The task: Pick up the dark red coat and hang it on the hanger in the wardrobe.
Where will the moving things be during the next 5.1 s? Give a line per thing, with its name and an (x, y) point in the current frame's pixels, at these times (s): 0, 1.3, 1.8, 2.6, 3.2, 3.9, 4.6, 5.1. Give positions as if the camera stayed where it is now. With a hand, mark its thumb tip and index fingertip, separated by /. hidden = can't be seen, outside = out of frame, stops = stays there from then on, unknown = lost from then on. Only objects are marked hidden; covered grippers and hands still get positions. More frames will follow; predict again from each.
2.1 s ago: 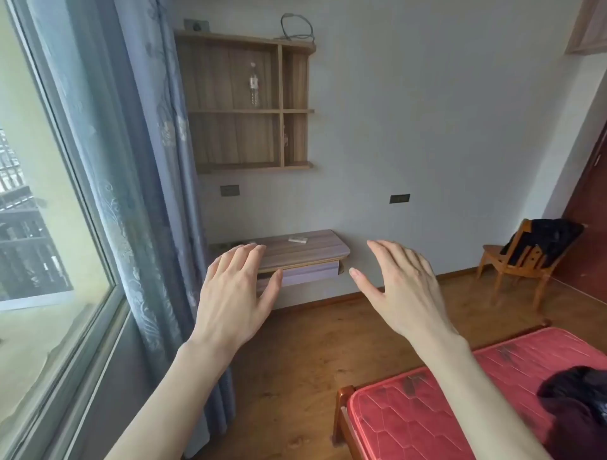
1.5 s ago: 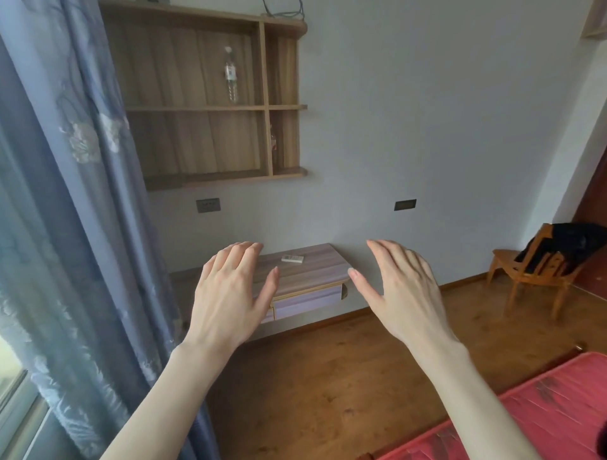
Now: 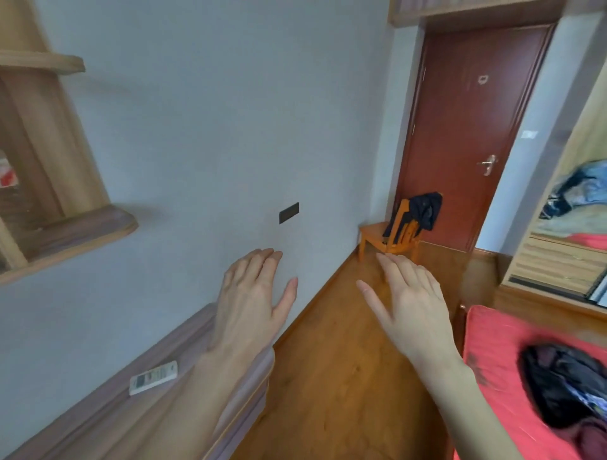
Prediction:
left hand: (290, 278)/(277, 258) (408, 171)/(406, 167) (449, 170)/(448, 165) (490, 159)/(488, 157) (504, 150)/(504, 149) (560, 159)/(565, 158) outside outside
right hand: (363, 283)/(381, 259) (447, 183)/(463, 178) (475, 173)/(490, 171) (508, 162)/(521, 162) (524, 155)/(539, 154) (576, 160)/(595, 163) outside outside

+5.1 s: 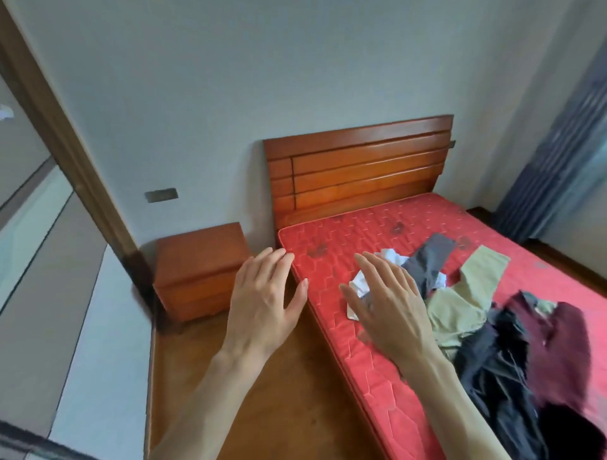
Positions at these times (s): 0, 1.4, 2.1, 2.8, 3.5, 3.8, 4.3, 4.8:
dark red coat with black lining: (526, 370) (526, 370) (526, 370) (515, 404) (518, 410) (540, 395) (564, 367) outside
left hand: (303, 277)/(288, 256) (572, 350)/(575, 340) (537, 427)/(546, 426) (534, 442)/(549, 456) (564, 440)/(570, 437) (594, 408)/(593, 396) outside outside
right hand: (345, 285)/(360, 257) outside outside outside outside outside outside outside

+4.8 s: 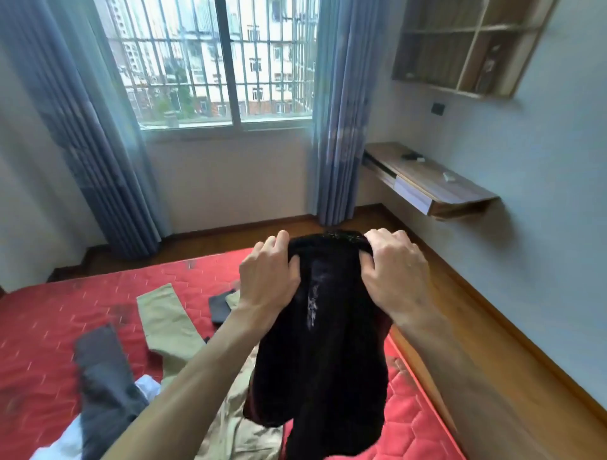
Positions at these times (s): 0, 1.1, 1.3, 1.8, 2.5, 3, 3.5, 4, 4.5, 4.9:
dark red coat with black lining: (322, 341) (323, 330) (322, 323) (337, 342) (330, 344) (337, 391) outside hidden hidden hidden
left hand: (291, 256)/(284, 248) (273, 255)/(280, 231) (245, 263)/(253, 256) (271, 261)/(273, 253) (286, 235)/(268, 258) (313, 270)/(286, 282) (552, 413)/(481, 402) unknown
right hand: (364, 249)/(365, 244) (392, 256)/(386, 247) (384, 227)/(374, 217) (383, 257)/(384, 251) (397, 220)/(402, 242) (472, 269)/(489, 298) unknown

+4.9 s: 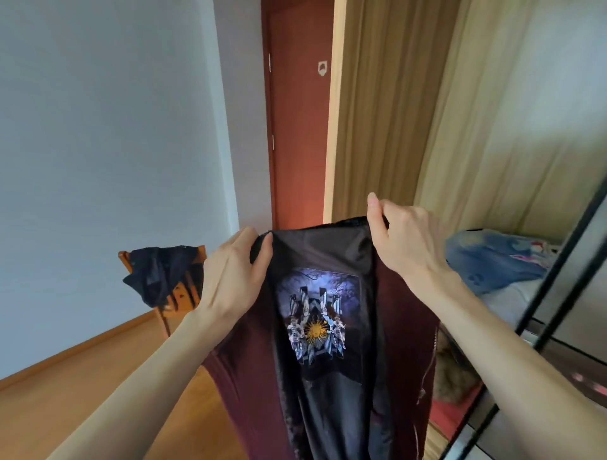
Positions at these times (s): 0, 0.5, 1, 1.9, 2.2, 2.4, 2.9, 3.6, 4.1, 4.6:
dark red coat with black lining: (324, 346) (320, 261) (327, 210) (384, 138) (392, 115) (387, 110) (382, 105) (375, 121) (359, 154) (305, 190)
blue wire hanger: hidden outside outside outside outside outside outside outside (433, 81) (404, 162)
left hand: (266, 237)/(250, 258) (296, 183)/(282, 195) (317, 131)/(308, 143) (377, 69)/(361, 77) (404, 24)/(388, 32) (413, 28)/(398, 33) (403, 38)/(387, 43) (394, 48)/(380, 54) (371, 71)/(359, 90) (316, 108)/(304, 124)
right hand: (375, 196)/(393, 229) (392, 161)/(402, 190) (397, 109)/(404, 137) (452, 54)/(458, 84) (462, 29)/(469, 51) outside outside outside (442, 41)/(434, 64) (410, 122)/(412, 143)

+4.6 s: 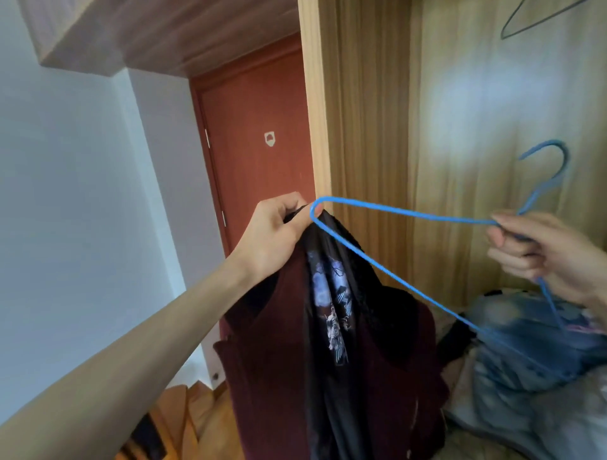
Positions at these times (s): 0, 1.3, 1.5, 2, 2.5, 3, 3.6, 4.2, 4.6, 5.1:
dark red coat with black lining: (330, 346) outside outside outside outside outside outside outside outside outside
blue wire hanger: (474, 266) (291, 411) (272, 406) (226, 374) (197, 416) (196, 416) (202, 379) (216, 381) (242, 382) (274, 359)
left hand: (318, 204)/(303, 231) (257, 348)/(231, 364) (241, 352)/(209, 368) (192, 322)/(153, 358) (171, 368)/(130, 410) (168, 375)/(126, 417) (164, 346)/(132, 396) (175, 341)/(149, 382) (213, 351)/(177, 383) (221, 350)/(196, 367)
right hand: (496, 214)/(495, 243) (268, 332)/(272, 377) (249, 344)/(248, 376) outside/(233, 428) (299, 394)/(297, 370) (354, 348)/(332, 321) (324, 348)/(295, 316) (305, 373)/(315, 345) (297, 364)/(322, 351) (372, 363)/(373, 325)

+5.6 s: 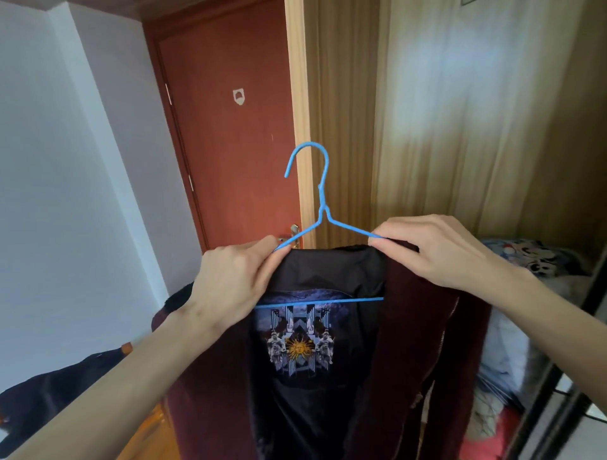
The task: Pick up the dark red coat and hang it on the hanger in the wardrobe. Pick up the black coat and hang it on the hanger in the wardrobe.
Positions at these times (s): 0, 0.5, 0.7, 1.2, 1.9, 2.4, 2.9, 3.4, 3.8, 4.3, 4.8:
dark red coat with black lining: (318, 360) (408, 292) (448, 241) (467, 168) (465, 92) (462, 43) (448, 47) (445, 62) (421, 99) stops
blue wire hanger: (322, 261) (424, 158) (475, 105) (490, 48) outside outside outside outside outside outside hidden
left hand: (286, 247)/(261, 261) (374, 161)/(342, 183) (416, 115)/(384, 145) (437, 59)/(416, 83) outside/(416, 5) outside outside outside (405, 6)/(399, 25) (365, 121)/(357, 111) (255, 245)/(243, 226)
right hand: (376, 240)/(378, 247) (474, 143)/(493, 166) (530, 93)/(542, 115) (533, 17)/(565, 33) outside outside outside outside outside (412, 135)/(423, 101) (329, 217)/(336, 184)

